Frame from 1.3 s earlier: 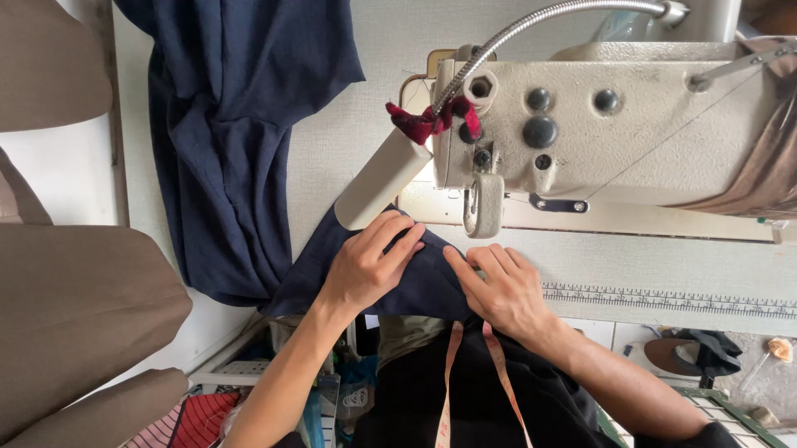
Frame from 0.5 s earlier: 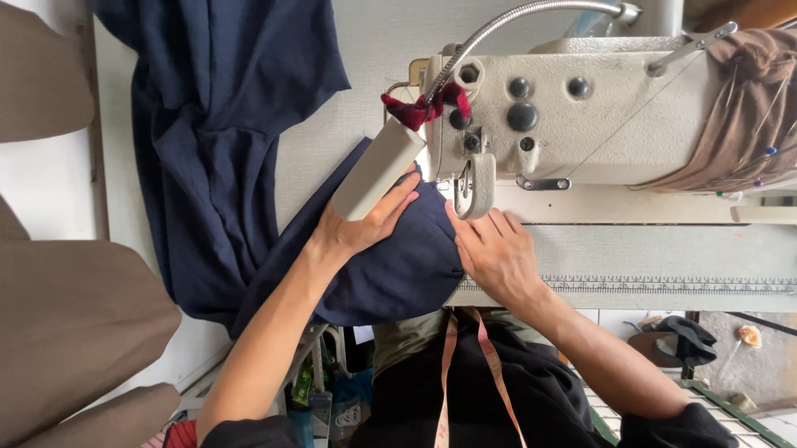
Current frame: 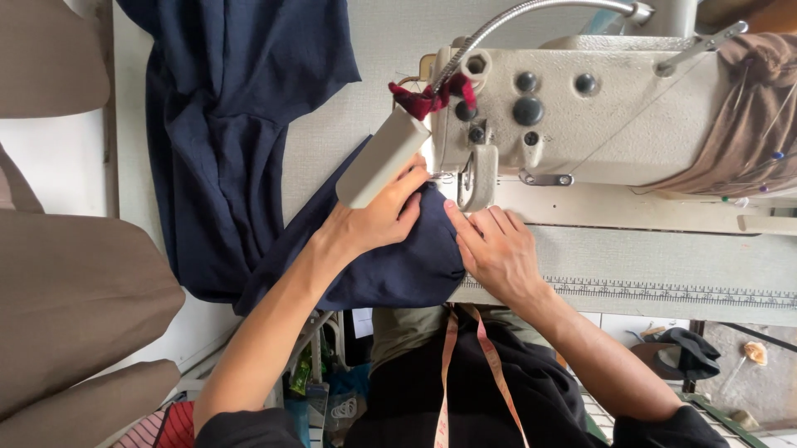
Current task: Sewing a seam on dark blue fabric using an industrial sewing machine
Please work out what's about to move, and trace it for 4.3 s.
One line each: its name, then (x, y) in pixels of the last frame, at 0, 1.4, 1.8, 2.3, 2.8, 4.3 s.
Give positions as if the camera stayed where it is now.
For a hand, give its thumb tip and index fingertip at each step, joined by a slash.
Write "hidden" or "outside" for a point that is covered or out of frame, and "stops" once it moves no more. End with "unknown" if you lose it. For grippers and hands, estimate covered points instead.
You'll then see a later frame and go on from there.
dark blue fabric garment: (232, 189) (233, 191) (230, 202) (241, 175) (237, 143) (240, 125)
left hand: (421, 191)/(431, 179) (419, 200)/(423, 189) (413, 210)/(415, 186) (411, 183)/(417, 165) (413, 160)/(425, 151) (421, 157)/(434, 138)
right hand: (463, 225)/(450, 209) (462, 233)/(446, 213) (455, 239)/(440, 213) (454, 225)/(440, 196) (439, 224)/(435, 195) (435, 221)/(433, 200)

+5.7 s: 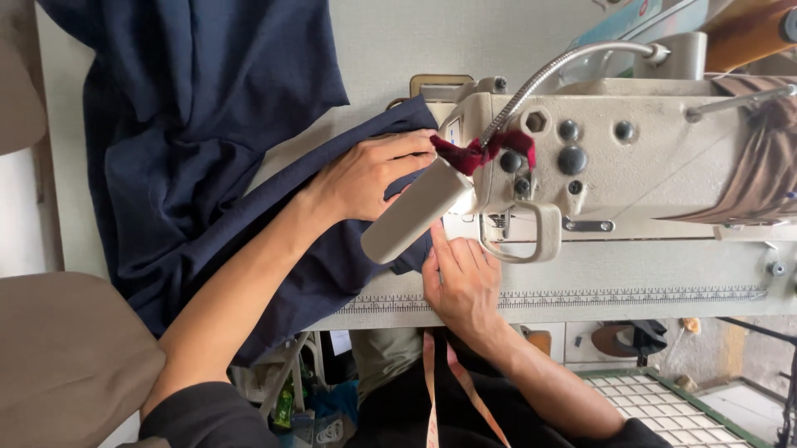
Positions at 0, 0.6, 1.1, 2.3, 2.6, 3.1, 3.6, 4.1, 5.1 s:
dark blue fabric garment: (218, 180) (222, 174) (225, 176) (211, 244) (208, 235) (218, 242) (218, 270) (211, 251) (202, 222)
left hand: (421, 183)/(433, 163) (422, 183)/(433, 161) (423, 180)/(433, 158) (398, 367)/(367, 388) (348, 329)/(336, 344) (354, 326)/(364, 322) (427, 380)/(424, 396) (466, 358)/(427, 350) (418, 230)/(422, 196)
right hand: (439, 249)/(434, 225) (438, 247)/(434, 229) (434, 244)/(433, 229) (446, 226)/(436, 214) (444, 222)/(436, 214) (443, 229)/(436, 222) (448, 299)/(431, 293) (463, 368)/(456, 357) (430, 346)/(454, 354)

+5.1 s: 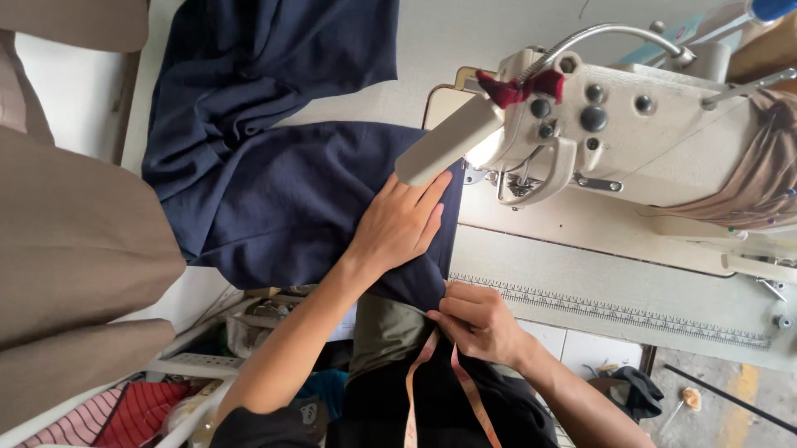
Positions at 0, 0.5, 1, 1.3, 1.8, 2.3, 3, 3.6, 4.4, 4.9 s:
dark blue fabric garment: (255, 147) (243, 151) (250, 179) (264, 182) (272, 178) (274, 161) (290, 105) (285, 126) (273, 136) (270, 141)
left hand: (441, 204)/(451, 173) (452, 185)/(452, 162) (437, 180)/(431, 178) (441, 171)/(442, 156) (451, 123)/(465, 101) (450, 93)/(457, 79) (395, 212)/(397, 207) (413, 282)/(398, 237) (370, 237)/(395, 235) (391, 251)/(401, 241)
right hand: (431, 309)/(452, 324) (428, 313)/(440, 319) (425, 309)/(442, 318) (423, 292)/(443, 307) (425, 250)/(442, 265) (434, 222)/(445, 232) (446, 226)/(434, 225) (443, 230)/(435, 227) stops

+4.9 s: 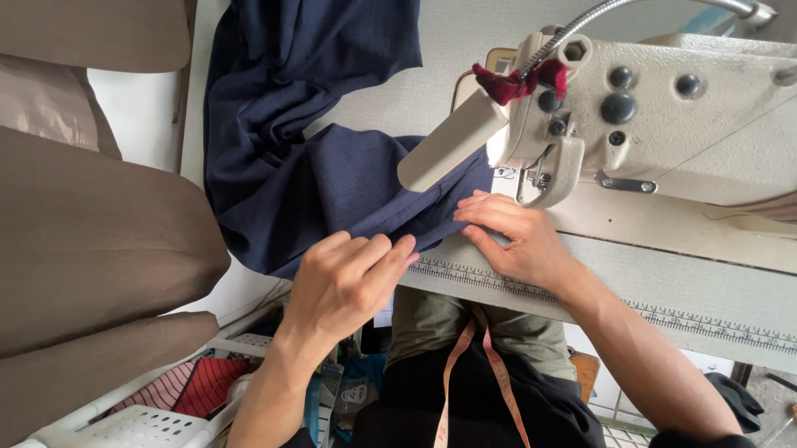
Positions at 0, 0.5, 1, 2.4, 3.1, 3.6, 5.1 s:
dark blue fabric garment: (289, 147) (284, 170) (285, 168) (277, 173) (274, 179) (279, 172) (288, 131)
left hand: (407, 251)/(416, 241) (437, 326)/(433, 352) (462, 320)/(456, 333) (470, 243)/(486, 200) (451, 227)/(451, 206) (454, 208)/(447, 192) (356, 246)/(334, 259)
right hand: (464, 227)/(454, 223) (478, 360)/(443, 314) (480, 329)/(464, 309) (458, 313)/(464, 315) (452, 306)/(455, 308) (447, 291)/(446, 289) (468, 210)/(459, 211)

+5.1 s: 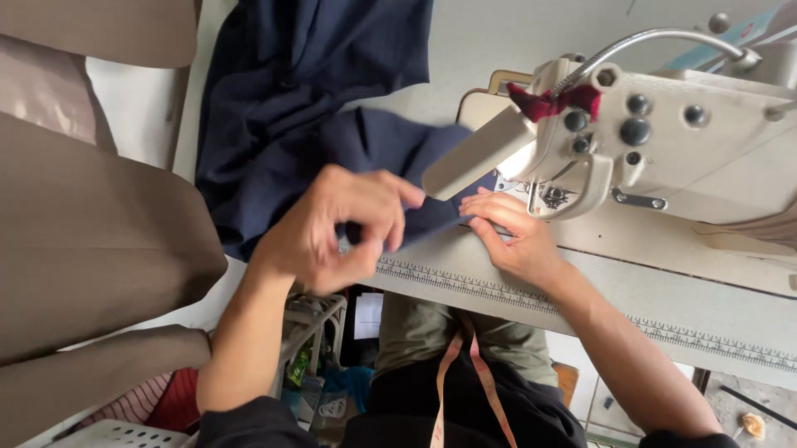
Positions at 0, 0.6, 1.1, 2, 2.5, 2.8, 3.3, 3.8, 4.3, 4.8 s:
dark blue fabric garment: (305, 131) (308, 92) (312, 97) (293, 148) (287, 159) (280, 153) (284, 154) (287, 173) (284, 174) (285, 182)
left hand: (379, 246)/(355, 259) (358, 194)/(365, 165) (378, 213)/(380, 205) (482, 363)/(466, 359) (458, 295)/(448, 272) (418, 270)/(421, 228) (500, 301)/(492, 292) (464, 241)/(469, 214) (466, 240)/(501, 214) (449, 245)/(480, 225)
right hand: (471, 218)/(461, 219) (489, 228)/(484, 230) (487, 229)/(481, 230) (484, 338)/(466, 321) (478, 315)/(470, 313) (475, 310)/(469, 307) (479, 313)/(478, 312) (467, 313)/(462, 309) (464, 312)/(460, 309) (449, 309)/(451, 307)

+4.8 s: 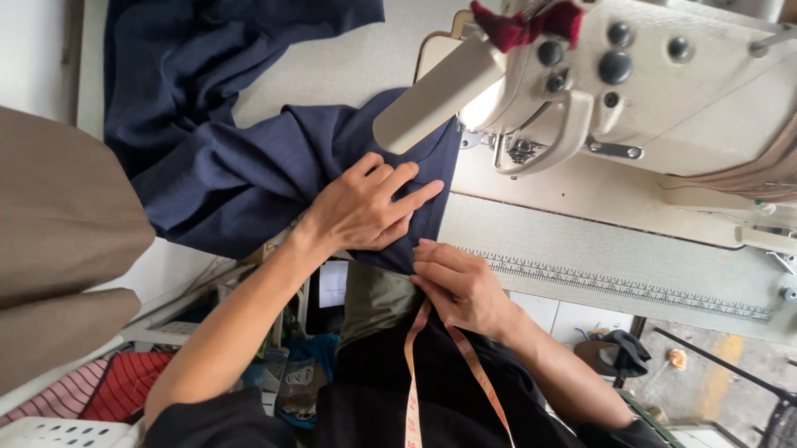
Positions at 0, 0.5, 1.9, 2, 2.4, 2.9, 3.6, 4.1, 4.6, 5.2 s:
dark blue fabric garment: (212, 137) (246, 167) (238, 136) (230, 120) (226, 80) (211, 115) (221, 135) (231, 173) (236, 161) (258, 147)
left hand: (409, 208)/(440, 184) (406, 207)/(432, 186) (419, 128)/(446, 94) (409, 111)/(388, 95) (356, 214)/(342, 193) (408, 334)/(396, 336) (438, 212)/(435, 174) (425, 213)/(430, 186) (428, 180)/(427, 168) (432, 135)/(440, 103)
right hand: (409, 275)/(411, 273) (405, 274)/(410, 275) (427, 196)/(421, 193) (430, 195)/(424, 194) (434, 196)/(426, 193) (449, 229)/(435, 207) (411, 312)/(420, 312) (396, 308)/(405, 302) (398, 279)/(407, 275) (413, 236)/(422, 240)

